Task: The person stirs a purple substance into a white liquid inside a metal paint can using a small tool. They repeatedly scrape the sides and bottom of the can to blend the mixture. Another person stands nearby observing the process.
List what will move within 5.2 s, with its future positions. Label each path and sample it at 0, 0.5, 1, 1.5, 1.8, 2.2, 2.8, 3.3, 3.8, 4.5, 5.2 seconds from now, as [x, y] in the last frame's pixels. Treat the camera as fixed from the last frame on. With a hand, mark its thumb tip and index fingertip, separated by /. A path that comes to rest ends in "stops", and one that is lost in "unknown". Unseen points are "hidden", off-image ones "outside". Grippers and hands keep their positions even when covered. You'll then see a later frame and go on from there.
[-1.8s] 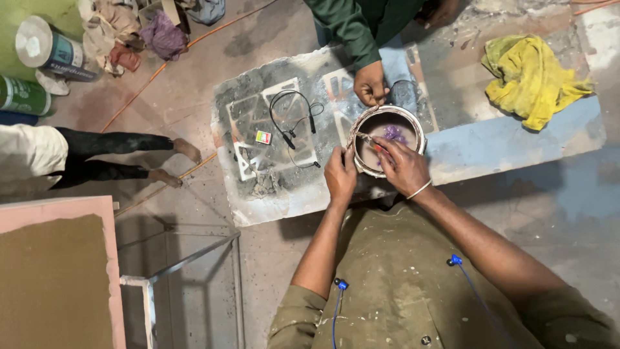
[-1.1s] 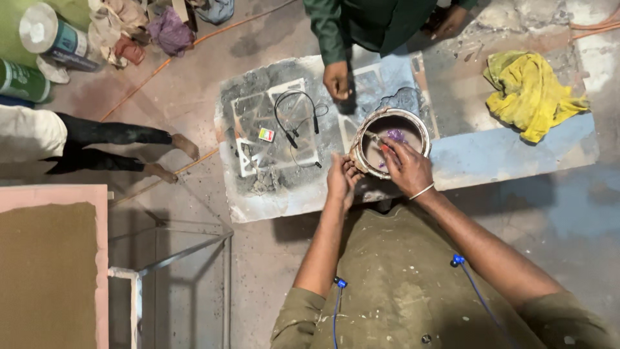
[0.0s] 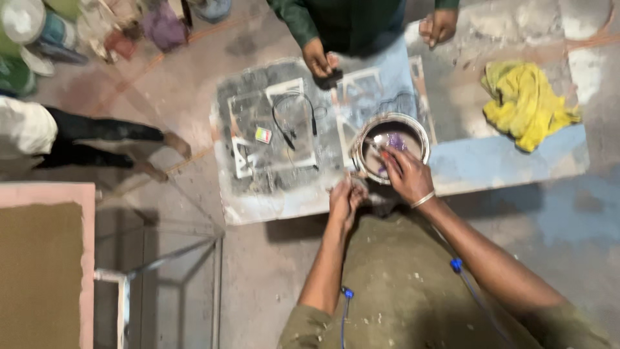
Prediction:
long strip of dried paint: [360, 136] [360, 136] [360, 136] [360, 136] [360, 136] [360, 136] [360, 136] [364, 140] [375, 131] [375, 135] [371, 138]
left hand: [348, 180]/[356, 178] [364, 172]/[367, 175] [360, 185]/[367, 187] [342, 181]/[335, 186] [353, 187]/[334, 188] [333, 177]/[333, 176] [335, 172]/[334, 182] [369, 151]/[354, 147] [361, 143]/[358, 148] [369, 144]/[369, 145] [381, 145]/[368, 136]
right hand: [388, 162]/[386, 145] [390, 162]/[389, 146] [391, 162]/[390, 146] [392, 161]/[391, 144] [391, 161]/[388, 144] [390, 160]/[388, 144] [392, 159]/[390, 142] [394, 159]/[392, 141] [397, 159]/[396, 142] [399, 162]/[397, 149] [400, 161]/[399, 149]

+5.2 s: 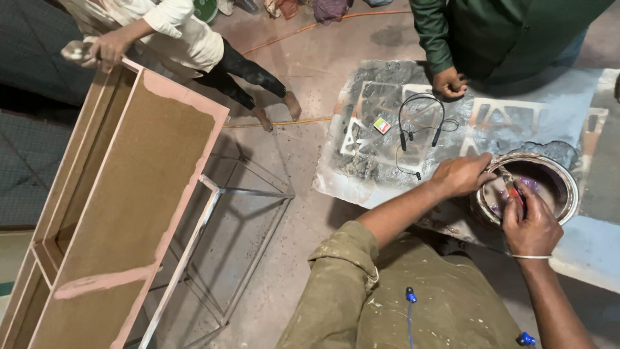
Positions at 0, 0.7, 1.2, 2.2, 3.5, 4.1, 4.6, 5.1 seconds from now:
small red-handled metal tool: [512, 191] [527, 195] [534, 197] [543, 193] [544, 196] [552, 198] [575, 195] [563, 188]
long strip of dried paint: [495, 163] [496, 165] [511, 166] [519, 165] [517, 163] [524, 163] [513, 171] [517, 179]
left hand: [496, 177]/[483, 163] [481, 146]/[477, 165] [495, 176]/[489, 165] [503, 177]/[501, 161] [508, 173]/[507, 159] [498, 135]/[493, 158] [510, 181]/[510, 163] [517, 192]/[506, 166]
right hand: [515, 201]/[520, 188] [526, 205]/[538, 186] [530, 209]/[547, 192] [535, 205]/[554, 187] [537, 205]/[558, 189] [534, 206]/[565, 192] [577, 208]/[578, 188] [570, 195]/[561, 179]

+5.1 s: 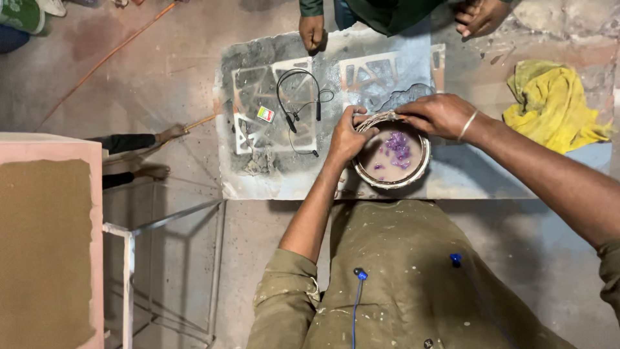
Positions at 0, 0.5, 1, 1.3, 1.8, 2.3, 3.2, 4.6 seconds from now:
small red-handled metal tool: [403, 117] [401, 115] [410, 116] [419, 116] [405, 109] [424, 122] [416, 116] [428, 115]
long strip of dried paint: [374, 119] [378, 118] [385, 117] [381, 116] [377, 109] [392, 116] stops
left hand: [376, 131]/[363, 111] [385, 130]/[373, 116] [387, 121]/[381, 114] [385, 117]/[378, 111] [383, 108]/[378, 105] [398, 117]/[397, 114] [392, 112]/[385, 113] [390, 104]/[392, 106]
right hand: [408, 123]/[400, 111] [404, 115]/[403, 114] [415, 113]/[410, 115] [420, 117]/[418, 125] [409, 118]/[413, 114] [422, 128]/[428, 125] [417, 126]/[423, 121] [426, 127]/[433, 121]

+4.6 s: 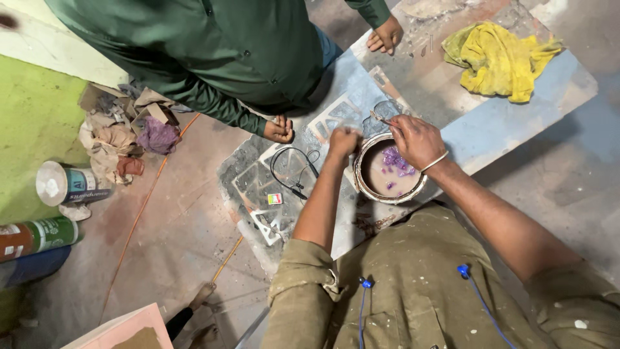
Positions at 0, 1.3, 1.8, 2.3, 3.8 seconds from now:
small red-handled metal tool: [388, 123] [384, 111] [382, 119] [378, 110] [382, 111]
long strip of dried paint: [362, 142] [366, 135] [365, 137] [363, 122] [363, 130]
left hand: [359, 134]/[361, 134] [352, 128]/[361, 134] [357, 124]/[364, 133] [375, 122]/[368, 119] [374, 130]/[363, 126]
right hand: [393, 132]/[396, 125] [388, 115]/[381, 112] [383, 118]/[378, 117] [382, 110]/[380, 110] [389, 113]/[387, 109]

